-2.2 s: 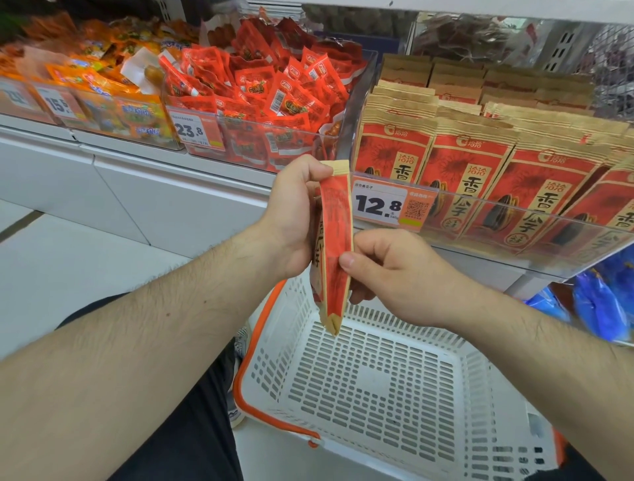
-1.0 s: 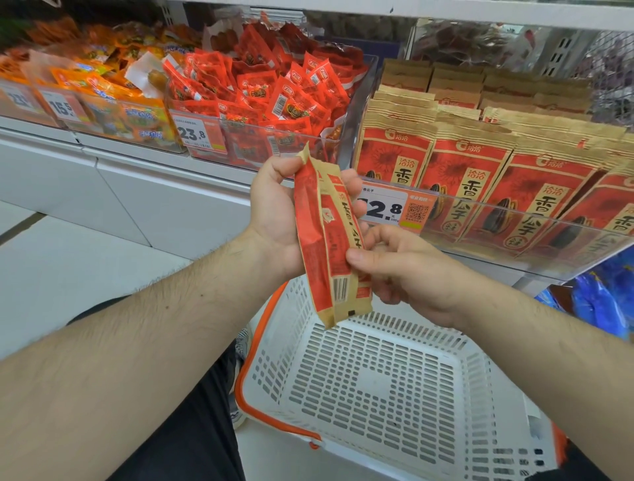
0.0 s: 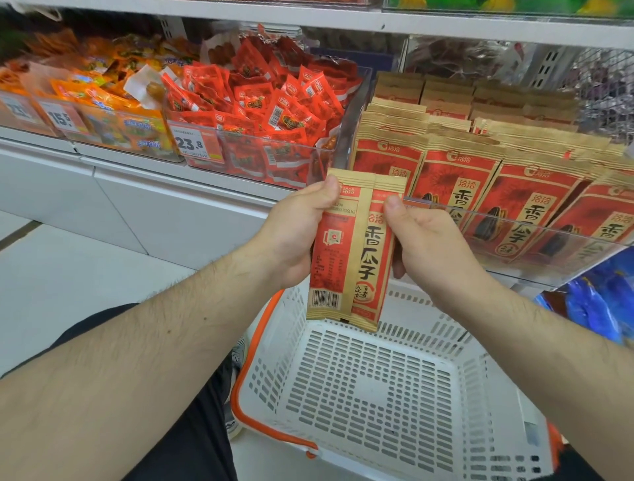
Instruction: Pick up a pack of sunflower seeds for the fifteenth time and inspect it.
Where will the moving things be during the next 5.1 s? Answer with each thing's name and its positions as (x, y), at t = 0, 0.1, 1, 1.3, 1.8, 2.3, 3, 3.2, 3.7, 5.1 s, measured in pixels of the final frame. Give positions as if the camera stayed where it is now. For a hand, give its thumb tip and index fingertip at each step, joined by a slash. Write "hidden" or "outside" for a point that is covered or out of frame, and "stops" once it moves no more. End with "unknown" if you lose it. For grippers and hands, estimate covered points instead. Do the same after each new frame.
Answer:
red and tan sunflower seed pack: (355, 249) (353, 251) (329, 239) (329, 236) (326, 246) (347, 270) (346, 266) (340, 257) (330, 241) (343, 233)
left hand: (336, 178)/(366, 190) (336, 180)/(365, 193) (298, 175)/(326, 194) (298, 174)/(326, 194) (317, 186)/(341, 215) (357, 188)/(381, 260) (352, 191)/(381, 238) (341, 183)/(386, 220) (317, 170)/(338, 200) (306, 157)/(344, 171)
right hand: (382, 193)/(378, 252) (384, 197)/(373, 253) (345, 254)/(341, 273) (345, 286)/(330, 263) (324, 276)/(337, 282) (359, 235)/(361, 255) (351, 237)/(360, 257) (345, 261)/(361, 276) (341, 283)/(365, 295) (338, 262)/(342, 245)

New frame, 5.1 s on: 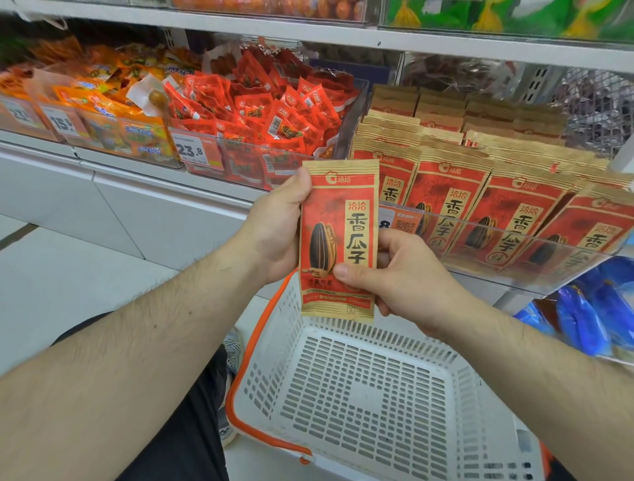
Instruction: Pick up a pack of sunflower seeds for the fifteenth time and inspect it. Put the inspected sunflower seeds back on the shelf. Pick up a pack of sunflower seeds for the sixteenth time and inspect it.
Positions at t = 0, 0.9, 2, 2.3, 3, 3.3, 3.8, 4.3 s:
red and tan sunflower seed pack: (339, 240) (414, 136) (476, 92) (445, 145) stops
red and tan sunflower seed pack: hidden hidden hidden hidden hidden hidden (498, 53) (426, 126)
left hand: (304, 167)/(341, 180) (409, 83)/(388, 139) (480, 147)/(442, 161) (460, 169)/(439, 165) (447, 160)/(447, 147) (425, 172)/(425, 159) (425, 179)/(427, 166) (334, 182)/(346, 190)
right hand: (334, 268)/(338, 251) (413, 129)/(415, 130) (483, 94)/(486, 87) (472, 107)/(484, 72) (450, 112)/(443, 114) (440, 151)/(457, 157) (568, 6)/(554, 48) (488, 83)/(480, 99)

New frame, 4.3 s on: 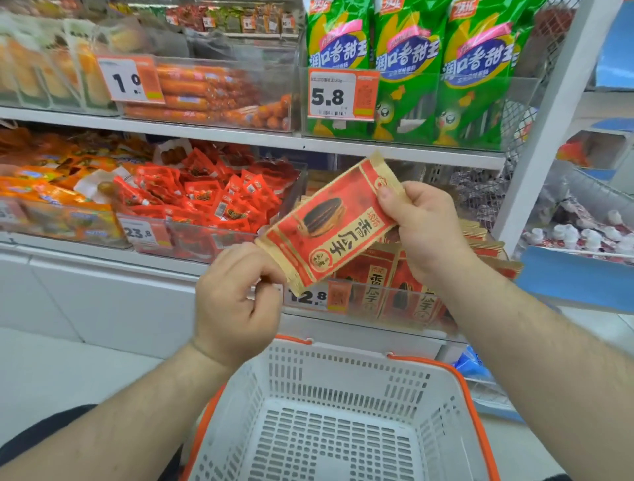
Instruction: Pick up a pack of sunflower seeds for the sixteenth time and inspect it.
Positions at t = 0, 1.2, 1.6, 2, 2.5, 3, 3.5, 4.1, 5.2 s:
red and tan sunflower seed pack: (334, 224) (306, 357) (301, 355) (291, 350) (287, 351) (280, 341) (275, 336) (274, 338) (281, 363)
left hand: (261, 275)/(274, 278) (280, 274)/(308, 285) (270, 270)/(299, 281) (259, 267)/(288, 278) (253, 272)/(282, 282) (240, 273)/(269, 277) (234, 270)/(266, 278) (268, 267)/(293, 292) (284, 301)/(300, 312)
right hand: (377, 189)/(372, 201) (325, 278)/(324, 311) (315, 296)/(319, 331) (304, 308)/(309, 357) (299, 324)/(301, 362) (293, 339)/(298, 375) (295, 379)/(281, 362) (281, 383)/(275, 368) (291, 330)/(302, 352)

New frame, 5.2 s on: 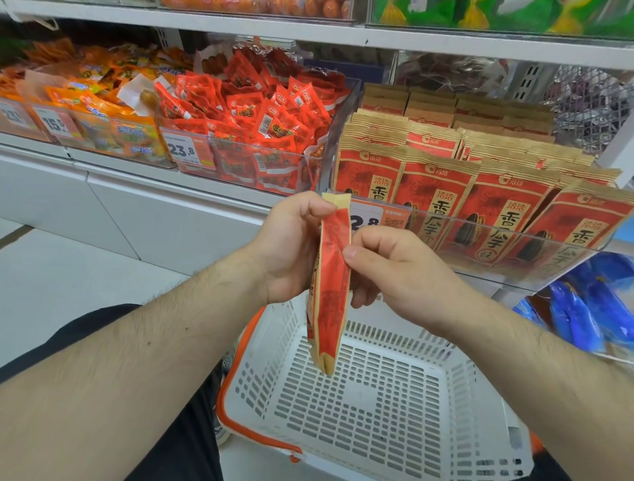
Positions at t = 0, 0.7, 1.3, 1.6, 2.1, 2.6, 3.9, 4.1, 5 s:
red and tan sunflower seed pack: (330, 281) (323, 255) (314, 251) (309, 254) (335, 255) (342, 258) (330, 255) (328, 254) (320, 246)
left hand: (338, 213)/(354, 230) (315, 192)/(327, 214) (304, 188)/(327, 206) (285, 183)/(337, 183) (308, 180)/(349, 197) (321, 182)/(355, 204) (298, 186)/(337, 214) (295, 187)/(333, 214) (291, 180)/(316, 209)
right hand: (342, 248)/(353, 273) (330, 287)/(357, 292) (337, 323)/(334, 323) (328, 276)/(354, 285) (328, 277)/(332, 268) (351, 234)/(351, 245) (353, 241)/(348, 281) (349, 243)/(348, 282) (340, 300)/(320, 259)

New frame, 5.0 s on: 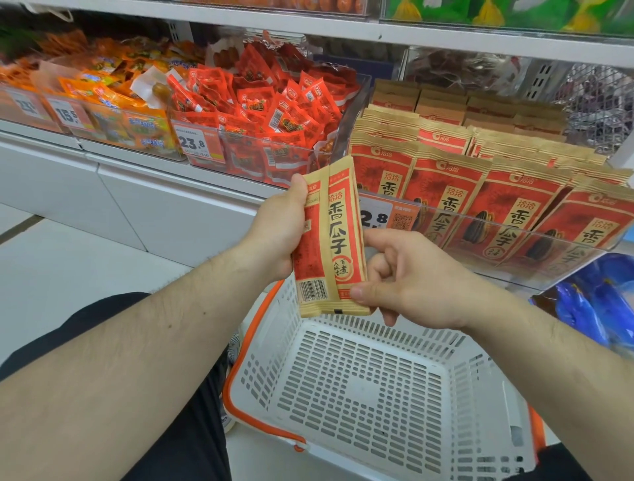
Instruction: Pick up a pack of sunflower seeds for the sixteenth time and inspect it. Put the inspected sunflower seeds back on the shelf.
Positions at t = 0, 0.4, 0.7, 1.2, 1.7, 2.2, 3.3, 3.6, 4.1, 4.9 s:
red and tan sunflower seed pack: (330, 239) (331, 247) (346, 274) (356, 284) (345, 260) (334, 248) (323, 248) (338, 248) (359, 256) (341, 262)
left hand: (302, 173)/(327, 203) (318, 184)/(336, 216) (344, 190)/(373, 236) (374, 200)/(404, 257) (340, 178)/(364, 214) (323, 170)/(364, 219) (294, 159)/(359, 183) (316, 160)/(361, 189) (331, 182)/(373, 201) (318, 190)/(353, 220)
right hand: (349, 292)/(330, 252) (330, 302)/(326, 282) (363, 225)/(363, 261) (364, 226)/(363, 253) (350, 245)/(358, 255) (340, 278)/(349, 255) (335, 266)/(345, 261) (331, 269)/(334, 271) (376, 201)/(367, 264) (353, 303)/(336, 261)

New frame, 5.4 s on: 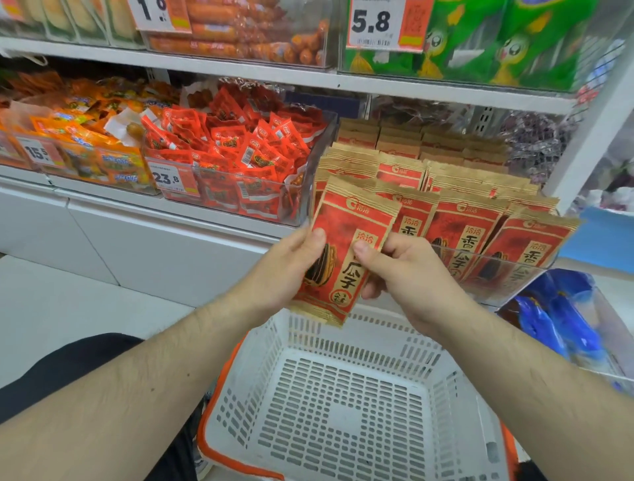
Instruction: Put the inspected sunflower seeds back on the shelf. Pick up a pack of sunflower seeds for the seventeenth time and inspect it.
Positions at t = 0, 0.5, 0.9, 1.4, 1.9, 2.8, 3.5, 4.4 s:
red and tan sunflower seed pack: (343, 250) (432, 152) (479, 92) (417, 149) (405, 177) stops
red and tan sunflower seed pack: hidden hidden hidden hidden hidden (445, 121) (399, 223) (348, 320)
left hand: (328, 225)/(342, 239) (393, 139)/(390, 161) (401, 184)/(404, 170) (392, 199)/(397, 200) (389, 205)/(398, 190) (385, 213)/(392, 188) (367, 150)/(389, 166) (329, 240)/(360, 258)
right hand: (353, 244)/(348, 261) (442, 145)/(438, 150) (494, 104)/(490, 107) (426, 148)/(425, 149) (407, 173)/(409, 169) (517, 74)/(497, 92) (428, 151)/(428, 168) (381, 245)/(365, 275)

